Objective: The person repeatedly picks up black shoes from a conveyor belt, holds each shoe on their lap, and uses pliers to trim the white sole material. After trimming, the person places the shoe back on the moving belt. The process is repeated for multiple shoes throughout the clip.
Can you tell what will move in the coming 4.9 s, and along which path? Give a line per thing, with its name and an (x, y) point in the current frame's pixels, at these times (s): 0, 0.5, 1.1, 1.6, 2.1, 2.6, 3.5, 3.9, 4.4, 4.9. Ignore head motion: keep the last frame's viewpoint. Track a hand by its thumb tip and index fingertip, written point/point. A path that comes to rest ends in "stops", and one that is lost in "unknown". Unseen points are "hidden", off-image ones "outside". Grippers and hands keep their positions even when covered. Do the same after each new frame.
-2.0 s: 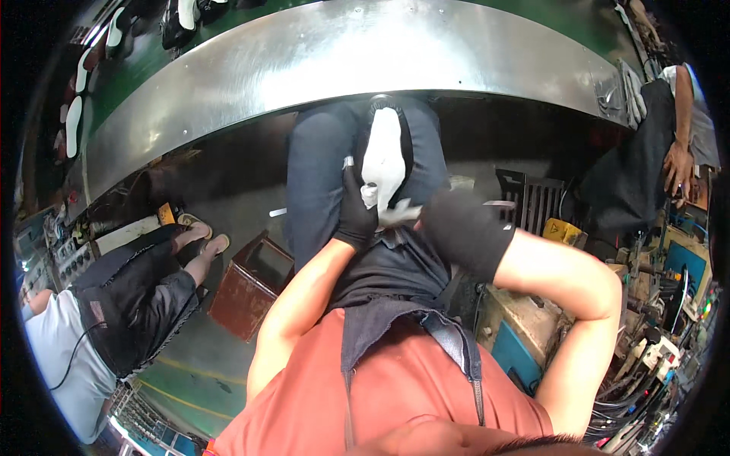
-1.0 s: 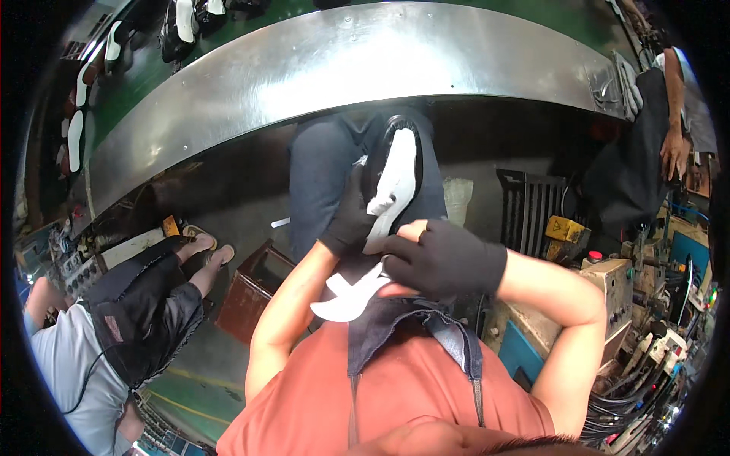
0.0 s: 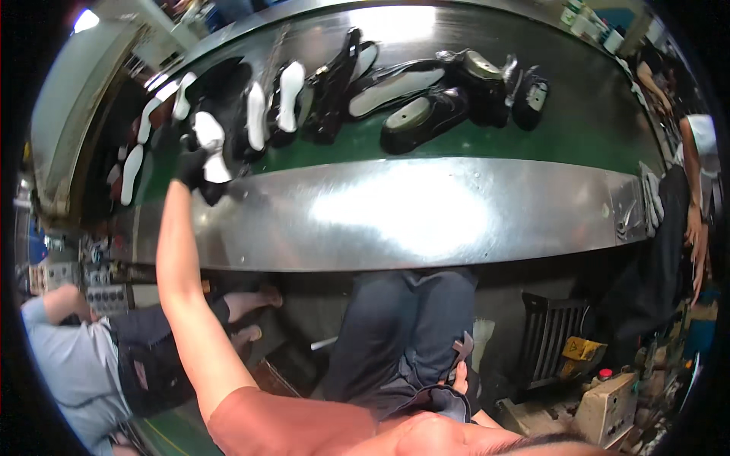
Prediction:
metal lasting pliers: (462, 356) (452, 357) (463, 349) (465, 349) (425, 345) (441, 347) (417, 344) (422, 339) (427, 334) (431, 328)
black shoe with white sole: (211, 148) (224, 137) (224, 137) (224, 137) (224, 137) (224, 137) (224, 137) (224, 137) hidden hidden
black shoe with white sole: (497, 93) (497, 93) (468, 83) (375, 330) (408, 311) (413, 317) (408, 321) (406, 372) (416, 393) (419, 325)
left hand: (206, 146)/(200, 138) (525, 142)/(498, 114) (492, 118)/(482, 106) (369, 330)/(365, 307) (378, 294)/(414, 301) (392, 297)/(416, 301) (392, 295)/(414, 292) (353, 371)/(402, 350) (376, 389)/(411, 376) (408, 326)/(400, 308)
right hand: (460, 364)/(445, 376) (459, 360)/(445, 370) (472, 357)/(455, 364) (468, 359)/(451, 372) (433, 356)/(407, 355) (444, 357)/(435, 363) (424, 354)/(411, 370) (410, 408)/(411, 400) (424, 422)/(426, 413) (441, 328)/(428, 354)

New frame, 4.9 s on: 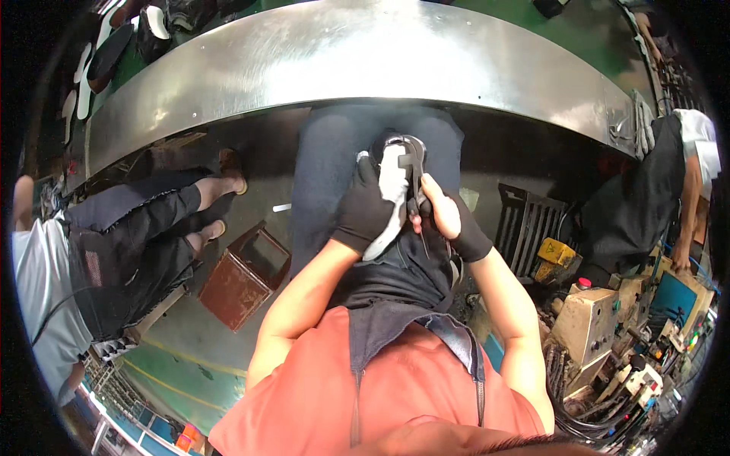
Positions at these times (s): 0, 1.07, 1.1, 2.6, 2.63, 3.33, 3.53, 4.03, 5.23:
metal lasting pliers: (414, 177) (428, 193) (426, 193) (454, 231) (454, 229) (415, 213) (394, 236) (407, 207) (428, 225)
black shoe with white sole: (389, 196) (402, 186) (400, 184) (328, 215) (345, 206) (394, 172) (380, 165) (398, 181) (197, 35)
left hand: (384, 179)/(373, 161) (398, 183)/(372, 153) (398, 182)/(370, 152) (349, 216)/(312, 161) (364, 210)/(329, 160) (374, 202)/(362, 177) (364, 194)/(352, 173) (365, 174)/(395, 186) (182, 32)/(193, 27)
right hand: (426, 176)/(411, 210) (440, 208)/(461, 211) (439, 207)/(465, 205) (455, 251)/(454, 266) (453, 249)/(452, 265) (426, 221)/(441, 231) (411, 244)/(424, 238) (421, 210)/(423, 237) (429, 239)/(423, 254)

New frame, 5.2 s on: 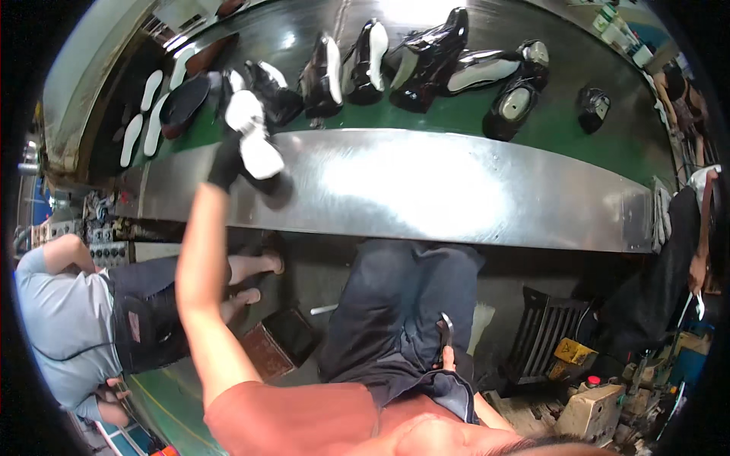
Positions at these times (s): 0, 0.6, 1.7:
metal lasting pliers: (445, 336) (436, 334) (465, 333)
black shoe with white sole: (254, 137) (277, 81) (277, 81)
black shoe with white sole: (514, 105) (514, 105) (358, 329)
left hand: (240, 130)/(251, 126) (523, 126)/(505, 99) (340, 294)/(339, 266)
right hand: (443, 349)/(437, 361) (438, 351)/(430, 359) (467, 345)/(449, 358)

